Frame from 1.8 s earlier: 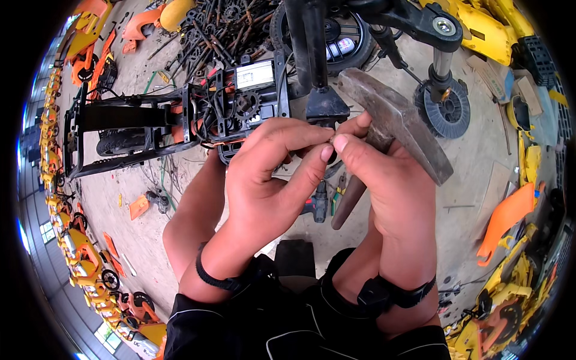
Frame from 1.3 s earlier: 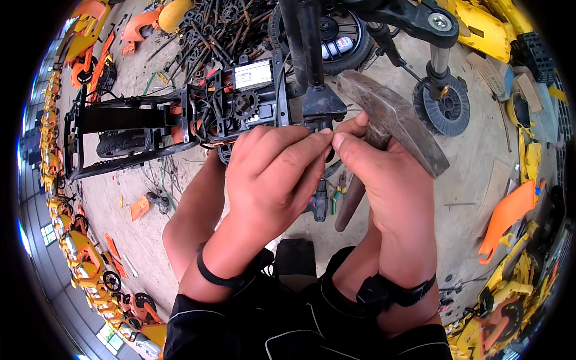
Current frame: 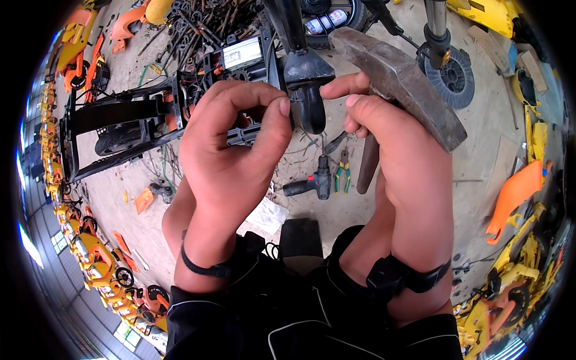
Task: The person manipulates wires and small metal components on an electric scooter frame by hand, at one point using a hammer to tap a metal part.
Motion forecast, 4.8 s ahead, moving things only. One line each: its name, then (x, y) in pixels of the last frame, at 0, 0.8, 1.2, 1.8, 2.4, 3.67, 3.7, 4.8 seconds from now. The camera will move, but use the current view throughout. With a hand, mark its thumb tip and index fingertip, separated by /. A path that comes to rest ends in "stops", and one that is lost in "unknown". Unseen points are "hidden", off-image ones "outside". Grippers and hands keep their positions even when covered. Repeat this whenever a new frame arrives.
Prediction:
hammer with dark handle: (383, 99) (349, 112) (357, 121) (352, 122) (366, 123) (347, 146) (346, 149) (318, 191)
thin stranded metal wire: (292, 99) (251, 99) (242, 84) (257, 84) (324, 78) hidden hidden hidden
left hand: (281, 105)/(276, 105) (235, 96)/(238, 97) (233, 85)/(237, 82) (248, 92)/(251, 83) (291, 78)/(281, 60) (233, 104)/(226, 102) (235, 105)/(226, 106) (188, 125)/(192, 126)
right hand: (358, 105)/(340, 91) (363, 77)/(361, 72) (373, 77)/(373, 74) (364, 84)/(365, 80) (365, 77)/(363, 74) (359, 97)/(361, 93) (359, 99)/(360, 95) (317, 162)/(325, 156)

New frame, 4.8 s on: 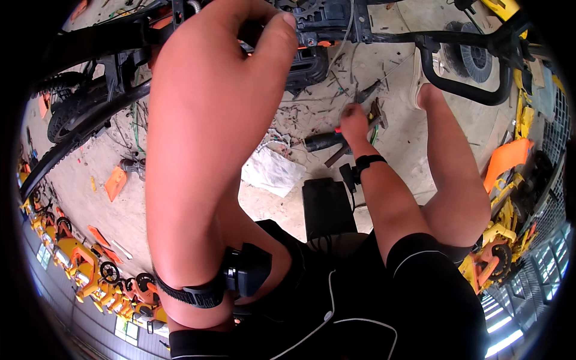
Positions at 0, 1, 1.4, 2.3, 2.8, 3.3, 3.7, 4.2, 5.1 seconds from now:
hammer with dark handle: (349, 146) (359, 137) stops
thin stranded metal wire: hidden (361, 130) (423, 178) (453, 196) (482, 170) (489, 169) (480, 169) (467, 176) (475, 200)
left hand: (314, 19)/(290, 31) (321, 56)/(299, 60) (409, 191)/(396, 175) (441, 223)/(433, 213) (465, 197)/(450, 205) (456, 189)/(442, 209) (437, 186)/(428, 211) (433, 185)/(423, 208) (460, 238)/(442, 239)
right hand: (343, 112)/(351, 106) (369, 107)/(364, 107) (452, 168)/(440, 151) (488, 183)/(470, 167) (517, 153)/(495, 136) (531, 149)/(506, 140) (527, 151)/(498, 142) (522, 153)/(499, 145) (509, 157)/(513, 150)

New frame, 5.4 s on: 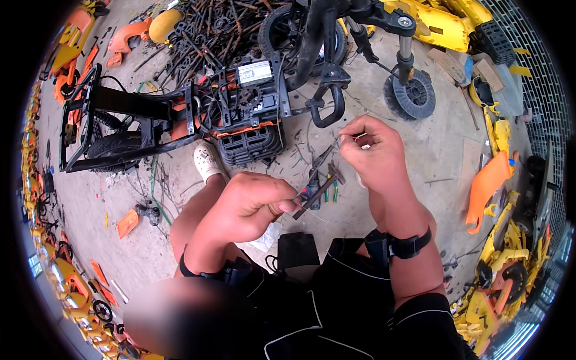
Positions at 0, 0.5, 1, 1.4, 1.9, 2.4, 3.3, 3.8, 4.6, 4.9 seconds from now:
thin stranded metal wire: (311, 177) (308, 180) (285, 150) (303, 141) (308, 142) (302, 144) (309, 174) (307, 173) (296, 150) (314, 144)
left hand: (294, 206)/(295, 205) (291, 198)/(288, 204) (265, 158)/(277, 175) (272, 150)/(285, 169) (279, 152)/(289, 169) (275, 153)/(287, 170) (290, 180)/(293, 188) (285, 176)/(289, 186) (288, 156)/(301, 171) (307, 163)/(318, 160)
right hand: (346, 141)/(346, 136) (352, 139)/(353, 137) (329, 168)/(326, 147) (328, 150)/(322, 138) (342, 140)/(337, 131) (333, 145)/(330, 135) (328, 148)/(325, 142) (331, 150)/(329, 144) (301, 174)/(288, 142) (331, 126)/(312, 131)

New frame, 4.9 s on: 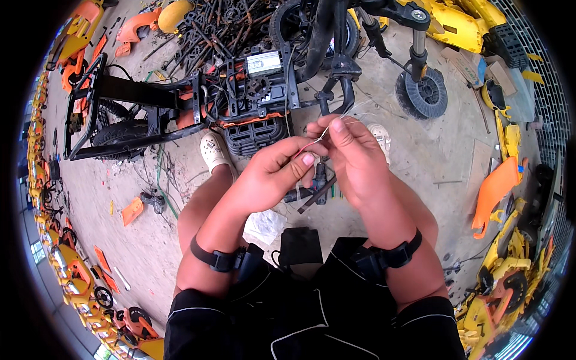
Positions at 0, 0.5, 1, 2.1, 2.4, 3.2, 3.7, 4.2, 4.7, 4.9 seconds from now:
thin stranded metal wire: (320, 137) (324, 130) (321, 127) (326, 120) (331, 112) (303, 115) (309, 143) (309, 143) (306, 145) (304, 146)
left hand: (313, 156)/(325, 153) (310, 140)/(325, 139) (312, 148)/(314, 138) (317, 151)/(321, 149) (311, 147)/(317, 142) (291, 130)/(293, 130) (299, 145)/(298, 141) (304, 138)/(301, 135) (300, 138)/(296, 136) (300, 140)/(295, 139)
right hand: (340, 119)/(320, 123) (345, 107)/(330, 112) (332, 111)/(319, 117) (342, 97)/(329, 101) (355, 99)/(342, 100) (328, 135)/(327, 150) (316, 143)/(315, 130) (313, 143)/(313, 138) (312, 148)/(313, 143) (309, 148)/(311, 144)

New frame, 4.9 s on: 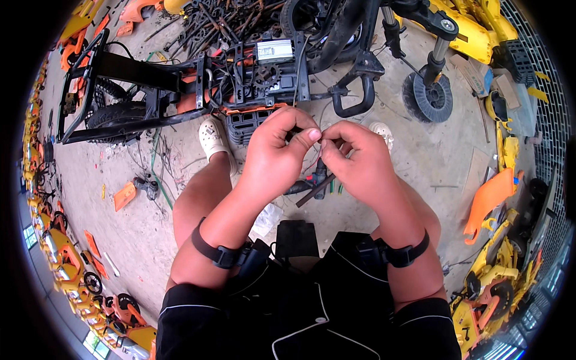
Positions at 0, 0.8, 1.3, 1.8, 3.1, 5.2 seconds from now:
thin stranded metal wire: (320, 143) (316, 148) (309, 142) (301, 127) (298, 138) (276, 125)
left hand: (316, 136)/(311, 134) (308, 132)/(305, 132) (294, 117)/(296, 119) (278, 93)/(283, 97) (279, 98)/(274, 102) (260, 88)/(263, 92)
right hand: (325, 145)/(327, 141) (323, 157)/(324, 161) (321, 164)/(321, 167) (324, 163)/(316, 155) (310, 169)/(307, 172) (305, 143)/(298, 135)

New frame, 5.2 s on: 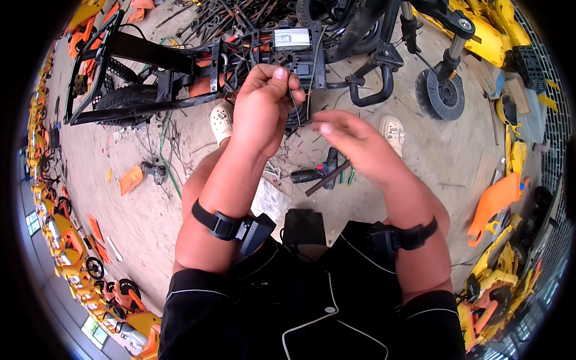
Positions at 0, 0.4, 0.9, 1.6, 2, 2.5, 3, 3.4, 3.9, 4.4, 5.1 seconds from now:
thin stranded metal wire: (296, 108) (302, 105) (304, 106) (302, 122) (310, 124) (312, 126) (310, 127) (310, 129) (311, 130) (321, 131) (309, 128)
left hand: (282, 70)/(285, 74) (282, 68)/(286, 71) (277, 67)/(280, 69) (290, 71)/(290, 77) (309, 88)/(306, 94) (309, 89)/(308, 94) (304, 84)/(302, 89) (296, 80)/(294, 84) (298, 82)/(296, 88) (312, 96)/(310, 101) (269, 65)/(269, 70)
right hand: (324, 127)/(317, 120) (302, 131)/(298, 131) (316, 124)/(307, 127) (313, 135)/(306, 136) (313, 138)/(306, 139) (312, 141)/(306, 147) (312, 147)/(308, 153) (312, 154)/(312, 161) (310, 156)/(311, 162) (309, 156)/(309, 162) (325, 152)/(326, 153)

